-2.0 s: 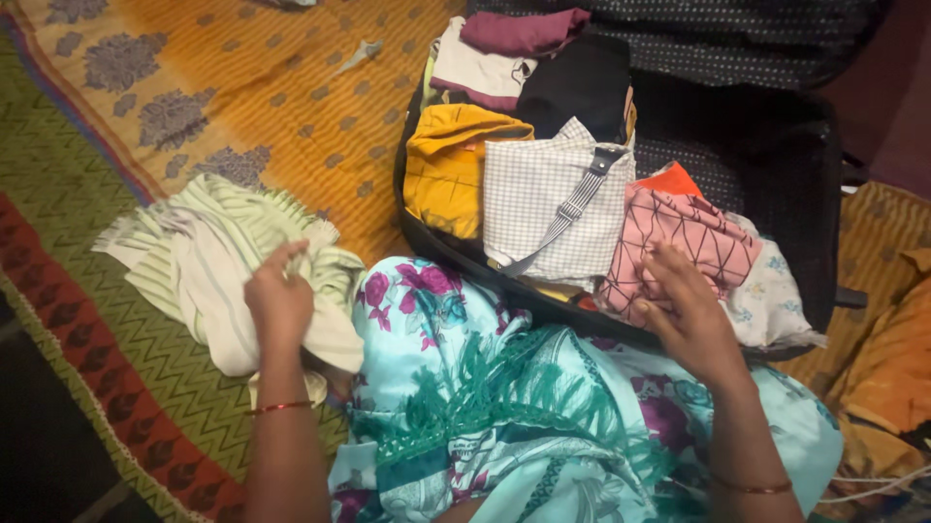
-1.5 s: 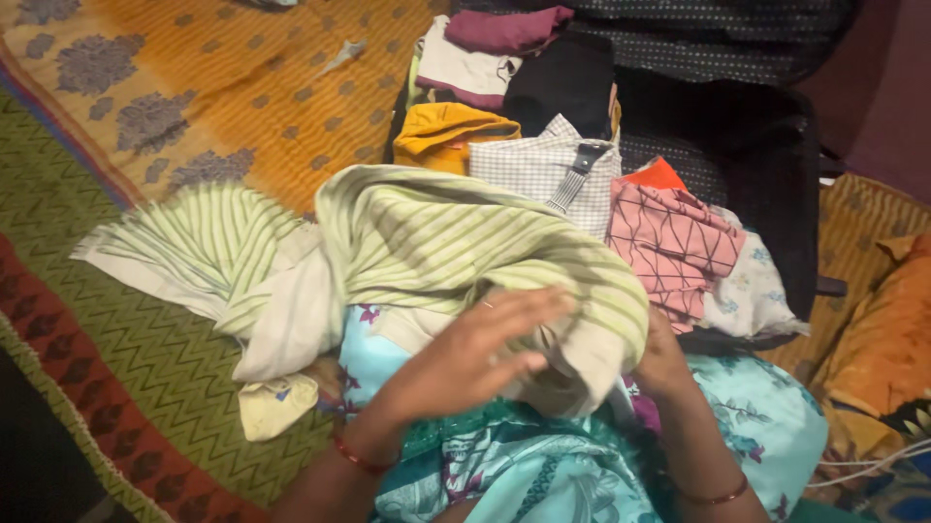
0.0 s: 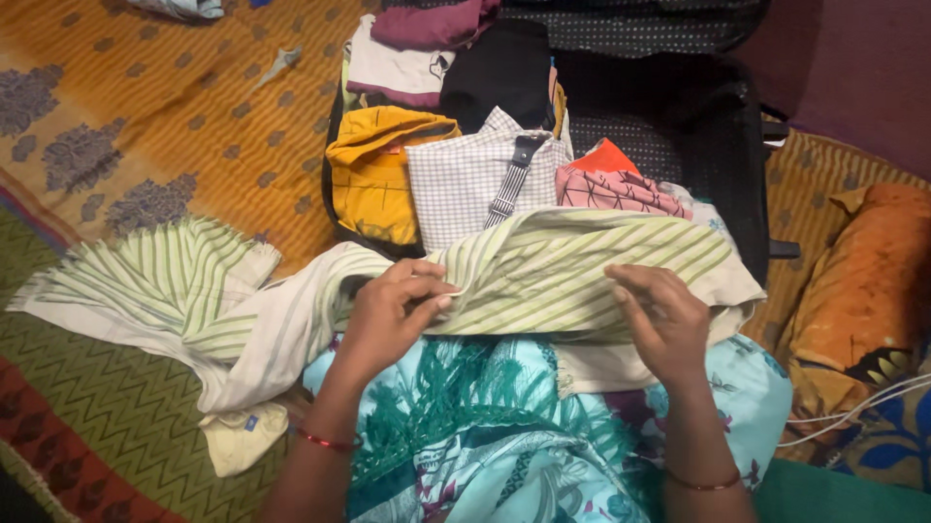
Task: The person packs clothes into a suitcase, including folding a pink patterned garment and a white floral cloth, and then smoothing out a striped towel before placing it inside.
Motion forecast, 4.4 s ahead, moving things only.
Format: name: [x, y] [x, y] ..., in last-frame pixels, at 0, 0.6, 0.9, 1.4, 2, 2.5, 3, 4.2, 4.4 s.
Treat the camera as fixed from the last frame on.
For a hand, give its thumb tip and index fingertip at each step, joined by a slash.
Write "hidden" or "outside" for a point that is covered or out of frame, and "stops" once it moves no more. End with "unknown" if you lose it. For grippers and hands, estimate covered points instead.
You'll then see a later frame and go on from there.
green and white striped towel: [444, 276] [423, 307] [417, 319] [411, 367] [412, 372] [415, 368] [437, 320] [434, 320] [431, 325]
left hand: [440, 300]/[444, 288] [471, 317]/[488, 287] [468, 318]/[457, 295] [487, 394]/[534, 400] [510, 389]/[522, 361] [532, 382]/[546, 355] [391, 249]/[379, 238] [311, 229]/[296, 233] [358, 234]/[347, 228]
right hand: [620, 288]/[619, 268] [606, 292]/[603, 275] [606, 297]/[603, 283] [588, 321]/[574, 297] [557, 366]/[540, 314] [569, 394]/[556, 361] [658, 324]/[674, 296] [819, 319]/[851, 311] [765, 345]/[771, 316]

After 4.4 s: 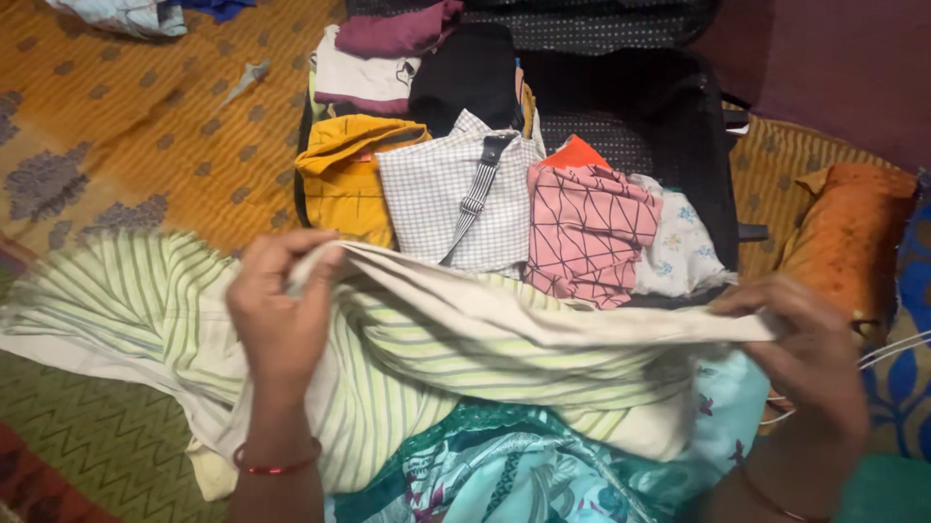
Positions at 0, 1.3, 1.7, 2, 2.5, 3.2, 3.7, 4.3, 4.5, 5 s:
green and white striped towel: [407, 331] [426, 293] [454, 284] [500, 266] [478, 273] [489, 284] [482, 284] [485, 287] [476, 294] [476, 284]
left hand: [327, 245]/[315, 239] [493, 347]/[499, 331] [467, 329]/[474, 309] [433, 307]/[433, 291] [493, 346]/[495, 325] [501, 332]/[527, 300] [498, 319]/[508, 258] [509, 329]/[479, 246] [537, 361]/[506, 272] [515, 333]/[518, 290]
right hand: [736, 329]/[739, 300] [590, 349]/[562, 274] [686, 254]/[675, 244] [773, 177]/[779, 160] [565, 340]/[541, 326] [663, 278]/[667, 234] [601, 333]/[592, 318] [559, 395]/[566, 381] [586, 365]/[573, 355] [575, 344]/[558, 310]

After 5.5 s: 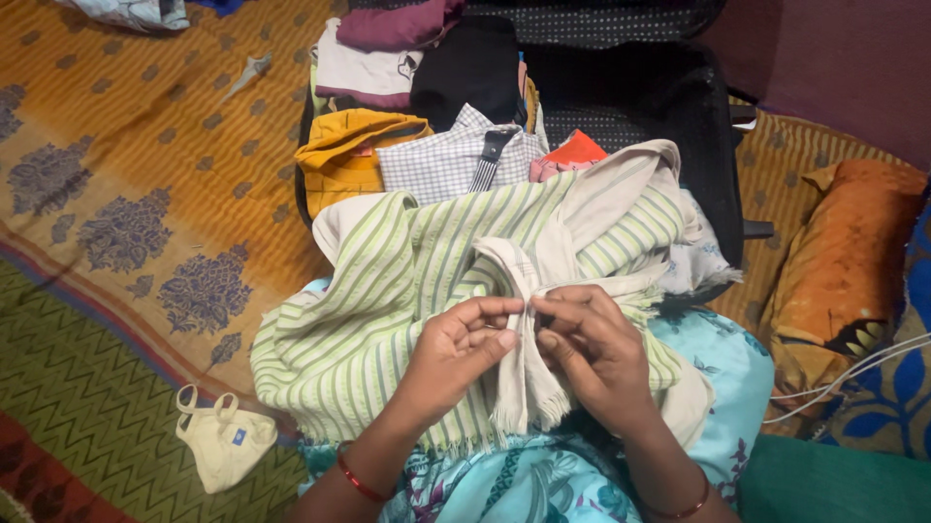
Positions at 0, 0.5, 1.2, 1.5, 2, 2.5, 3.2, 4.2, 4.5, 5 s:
green and white striped towel: [465, 283] [465, 286] [466, 289] [465, 292] [469, 306] [481, 315] [470, 321] [496, 309] [473, 315] [462, 318]
left hand: [510, 338]/[519, 307] [536, 376]/[519, 327] [502, 349]/[519, 322] [508, 352]/[518, 328] [475, 455]/[483, 448] outside outside [288, 322]/[308, 306] [177, 292]/[190, 287] [181, 278]/[175, 267]
right hand: [542, 340]/[536, 303] [531, 344]/[522, 294] [557, 320]/[548, 299] [568, 314]/[560, 298] [657, 287]/[647, 279] [615, 315]/[604, 299] [573, 357]/[556, 343] [777, 238]/[785, 246] [677, 253]/[680, 248] [630, 271]/[634, 260]

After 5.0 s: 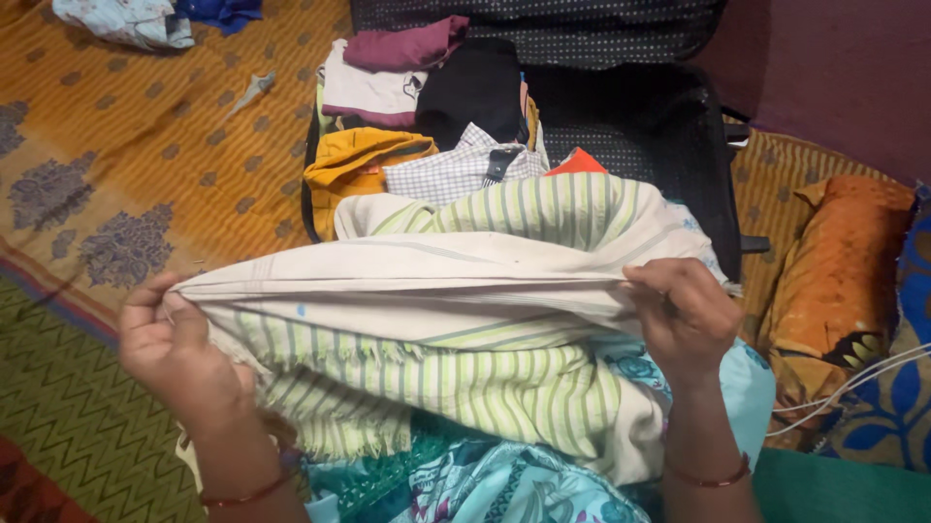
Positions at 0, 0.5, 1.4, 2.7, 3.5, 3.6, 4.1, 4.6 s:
green and white striped towel: [465, 327] [475, 300] [483, 315] [468, 328] [444, 333] [444, 341] [435, 371] [494, 317]
left hand: [182, 292]/[176, 281] [519, 380]/[530, 317] [436, 340]/[454, 320] [440, 387]/[423, 304] [471, 437]/[482, 420] [476, 459]/[490, 450] outside outside
right hand: [630, 277]/[635, 267] [524, 362]/[524, 347] [677, 289]/[672, 268] [515, 366]/[540, 321] [515, 330]/[509, 304] [504, 326]/[504, 299] [465, 347]/[436, 315] [456, 333]/[435, 292]

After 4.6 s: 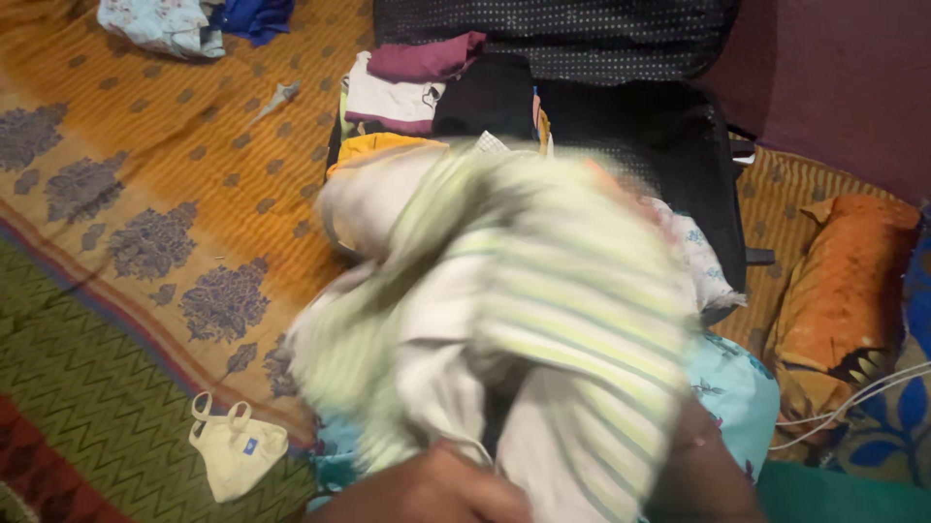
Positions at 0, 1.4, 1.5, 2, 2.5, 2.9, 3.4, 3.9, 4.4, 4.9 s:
green and white striped towel: [502, 312] [495, 268] [498, 271] [517, 270] [490, 260] [502, 258] [502, 265] [486, 270] [480, 247] [478, 257]
left hand: outside [331, 328]/[296, 302] [328, 345]/[313, 337] [410, 321]/[418, 280] [312, 310]/[335, 263] [351, 332]/[312, 253] [366, 343]/[345, 265] [323, 303]/[296, 227] [278, 272]/[258, 198] [250, 289]/[221, 222]
right hand: [464, 328]/[445, 289] [620, 283]/[625, 257] [610, 302]/[609, 283] [508, 438]/[494, 334] [526, 376]/[526, 298] [698, 292]/[748, 258] [638, 311]/[637, 290] [602, 444]/[575, 403] [668, 358]/[666, 328] [741, 398]/[749, 375]

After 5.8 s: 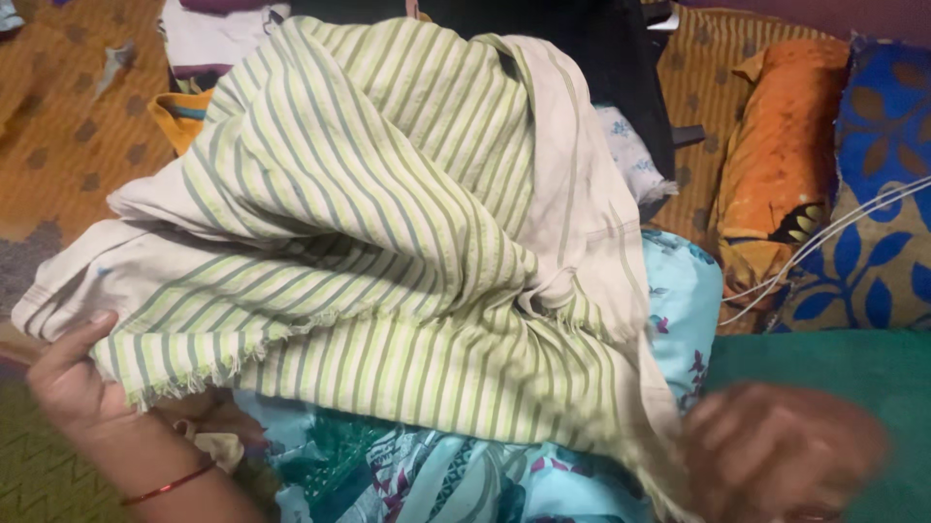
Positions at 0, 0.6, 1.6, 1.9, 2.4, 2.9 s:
green and white striped towel: [407, 254] [395, 250] [391, 276] [423, 263] [433, 267] [269, 387]
left hand: [106, 323]/[85, 282] [92, 331]/[1, 284] [128, 352]/[76, 269] [258, 330]/[210, 233] [409, 299]/[429, 279] [254, 322]/[248, 287]
right hand: outside [618, 403]/[604, 397] [657, 224]/[660, 200] [581, 246]/[577, 224] [582, 240]/[572, 223] [647, 221]/[630, 204]

